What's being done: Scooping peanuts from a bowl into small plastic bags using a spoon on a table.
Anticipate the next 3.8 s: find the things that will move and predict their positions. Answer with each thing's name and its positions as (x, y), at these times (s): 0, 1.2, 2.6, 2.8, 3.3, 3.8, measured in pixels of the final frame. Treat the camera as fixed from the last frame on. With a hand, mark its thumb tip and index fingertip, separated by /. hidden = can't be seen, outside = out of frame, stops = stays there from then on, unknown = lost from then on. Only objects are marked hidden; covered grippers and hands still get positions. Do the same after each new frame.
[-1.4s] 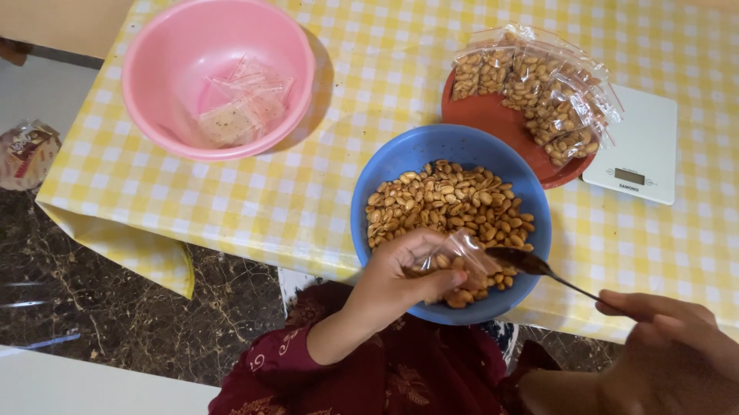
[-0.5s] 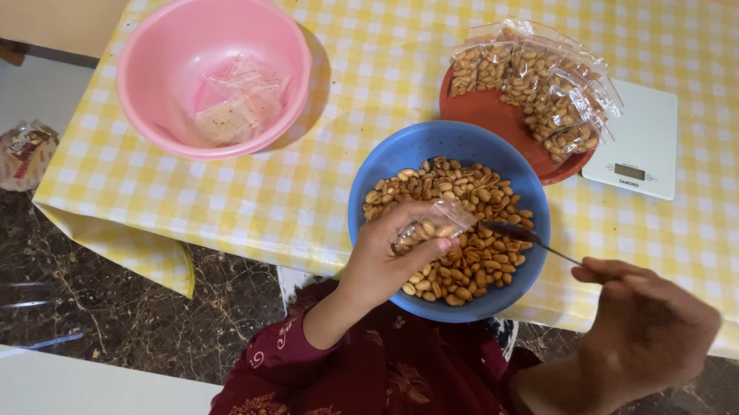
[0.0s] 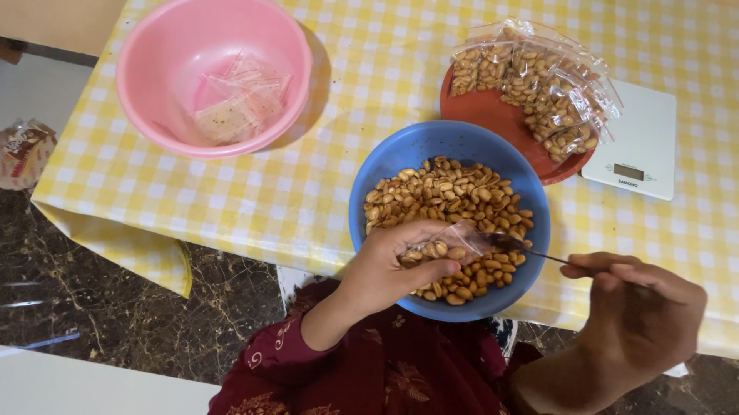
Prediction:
metal spoon: (536, 254) (529, 268) (486, 247) (495, 242) (564, 228) (540, 233)
small clear zip bag: (445, 248) (446, 262) (417, 226) (414, 224) (437, 251) (446, 257)
left hand: (457, 270)/(463, 236) (454, 265)/(465, 247) (409, 212)/(428, 196) (405, 208)/(418, 190) (440, 228)/(453, 216) (444, 227)/(459, 224)
right hand: (600, 271)/(624, 271) (602, 282)/(622, 279) (513, 248)/(520, 235) (529, 243)/(538, 233) (620, 229)/(628, 228) (591, 241)/(603, 241)

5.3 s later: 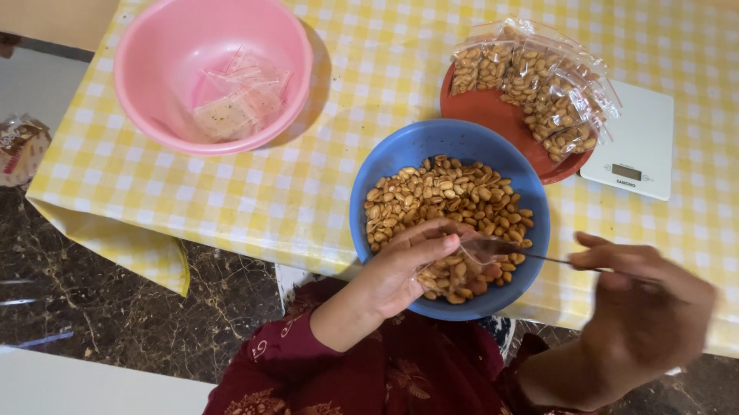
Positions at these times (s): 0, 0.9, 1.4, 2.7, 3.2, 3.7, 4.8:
metal spoon: (543, 258) (490, 234) (559, 227) (538, 255) (533, 261) (543, 245) (471, 208)
small clear zip bag: (453, 269) (412, 223) (421, 229) (459, 257) (463, 271) stops
left hand: (455, 243)/(469, 232) (393, 200)/(421, 181) (416, 212)/(434, 200) (466, 271)/(467, 238) (477, 273)/(484, 242) (479, 274)/(488, 252) (479, 278)/(481, 237)
right hand: (601, 285)/(618, 261) (516, 225)/(524, 214) (602, 226)/(623, 222) (595, 275)/(617, 271) (587, 265)/(588, 267) (597, 233)/(602, 218) (500, 273)/(506, 261)

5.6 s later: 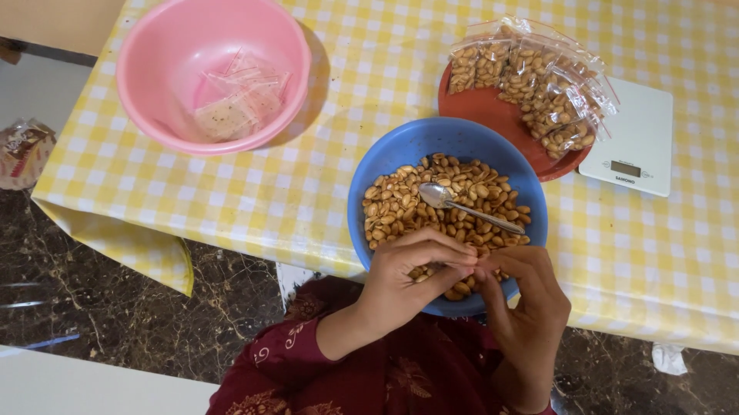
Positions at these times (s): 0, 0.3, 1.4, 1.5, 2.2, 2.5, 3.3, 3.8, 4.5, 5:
small clear zip bag: (453, 272) (454, 270) (475, 267) (478, 271) (479, 278) (496, 226) (521, 52) stops
small clear zip bag: hidden hidden hidden hidden hidden hidden hidden (259, 60) (251, 48) (261, 36)
left hand: (470, 270)/(473, 264) (467, 264)/(471, 255) (469, 269)/(477, 261) (471, 274)/(483, 266) (477, 280)/(475, 274) (491, 218)/(499, 213) (268, 18)/outside (262, 75)/(247, 49) (227, 11)/outside (234, 12)/(240, 2)
right hand: (480, 267)/(483, 264) (482, 266)/(486, 262) (472, 272)/(478, 261) (477, 272)/(480, 271) (478, 288)/(496, 284) (492, 240)/(517, 229) (525, 46)/(518, 44) (508, 124)/(498, 132) (487, 228)/(477, 210) (541, 192)/(536, 171)

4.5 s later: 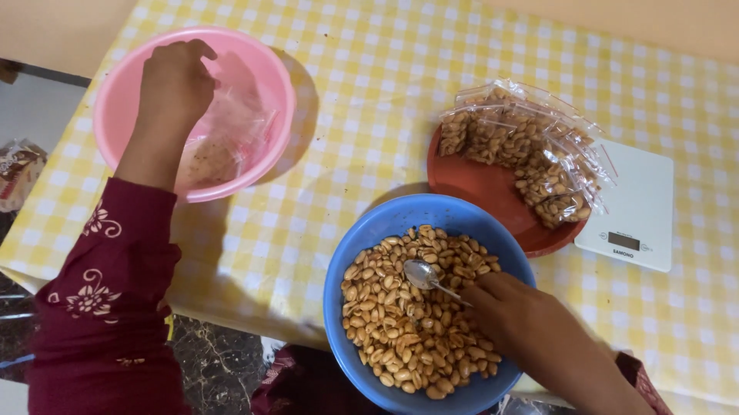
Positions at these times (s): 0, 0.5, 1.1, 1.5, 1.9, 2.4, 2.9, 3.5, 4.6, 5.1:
metal spoon: (448, 292) (448, 292) (448, 292) (448, 292) (448, 292) (448, 292) (498, 168) (565, 130) (545, 166) (560, 161)
small clear zip bag: (231, 113) (238, 110) (231, 51) (309, 5) (384, 31) (423, 51) (447, 100) (461, 136) (483, 158) (486, 156)
red plate with bags of peanuts: (508, 180) (508, 178) (511, 112) (516, 82) stops
blue bowl of peanuts: (430, 304) (430, 304) (430, 304) (430, 304) (438, 281) (457, 178) stops
left hand: (206, 78)/(215, 60) (209, 89)/(215, 78) (218, 43)/(216, 33) outside (388, 2)/outside (436, 30)/(452, 34) (478, 94)/(452, 82) (497, 134)/(469, 116) (518, 124)/(520, 128) (518, 137)/(526, 153)
right hand: (472, 322)/(461, 301) (531, 272)/(526, 250) (508, 183)/(503, 178) (474, 210)/(471, 207) (475, 198)/(479, 190) (514, 154)/(505, 162) (512, 171)/(515, 157) (614, 136)/(638, 146) (562, 144)/(587, 132) (584, 141)/(618, 120)

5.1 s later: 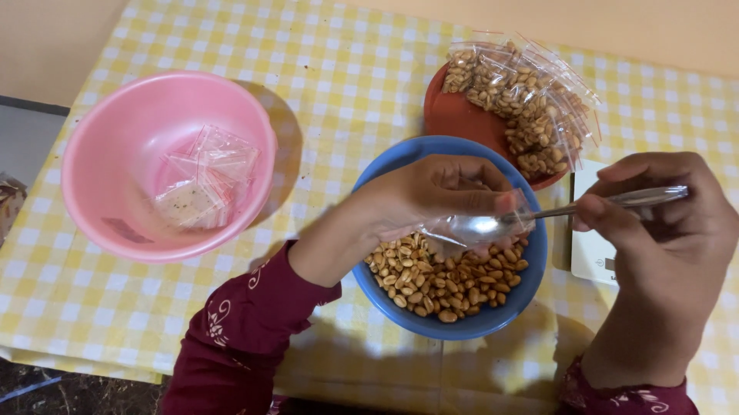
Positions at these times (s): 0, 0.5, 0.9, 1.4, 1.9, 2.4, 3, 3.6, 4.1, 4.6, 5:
metal spoon: (552, 212) (559, 218) (555, 222) (528, 233) (565, 221) (568, 216) (562, 210) (544, 222) (565, 214) (516, 181) (456, 205)
small clear zip bag: (476, 227) (482, 232) (473, 235) (470, 243) (489, 224) (490, 220) (489, 210) (474, 230) (478, 234) (424, 144) (432, 151)
left hand: (508, 211)/(517, 222) (501, 220)/(521, 216) (504, 221)/(518, 219) (510, 250)/(522, 214) (513, 245)/(523, 204) (513, 208)/(517, 203) (515, 191)/(515, 186) (523, 206)/(522, 207) (516, 215)/(525, 213) (443, 115)/(444, 93) (461, 139)/(460, 118)
right hand: (576, 196)/(611, 177) (590, 201)/(628, 183) (576, 207)/(620, 193) (539, 222)/(564, 209) (599, 210)/(645, 189) (600, 203)/(655, 185) (588, 198)/(641, 182) (560, 212)/(607, 187) (590, 204)/(643, 189) (576, 210)/(545, 167) (474, 188)/(467, 194)

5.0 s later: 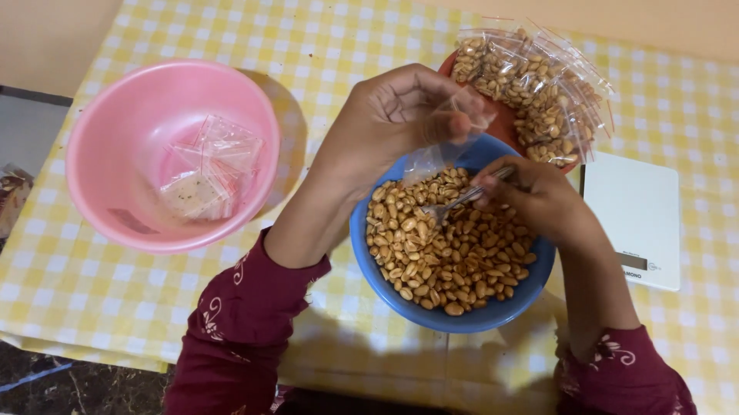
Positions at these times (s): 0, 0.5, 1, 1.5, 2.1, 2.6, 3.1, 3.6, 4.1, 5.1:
metal spoon: (464, 197) (547, 178) (578, 167) (591, 162) (439, 205) (509, 186) (593, 149) (577, 177) (465, 184) (608, 146)
small clear zip bag: (442, 141) (439, 165) (460, 191) (462, 186) (451, 141) (444, 136) (471, 182) (475, 191) (445, 128) (471, 174)
left hand: (473, 128)/(472, 107) (472, 155)/(467, 127) (488, 186)/(487, 160) (488, 172)/(497, 158) (468, 102)/(484, 116) (460, 88)/(476, 113) (499, 138)/(516, 176) (509, 146)/(530, 183) (441, 73)/(487, 90) (493, 128)/(513, 169)
right hand: (482, 180)/(475, 186) (602, 159)/(583, 159) (634, 152)/(628, 153) (651, 168)/(651, 168) (454, 202)/(443, 199) (552, 170)/(534, 165) (654, 141)/(649, 143) (629, 176)/(620, 171) (485, 182)/(479, 176) (674, 136)/(661, 141)

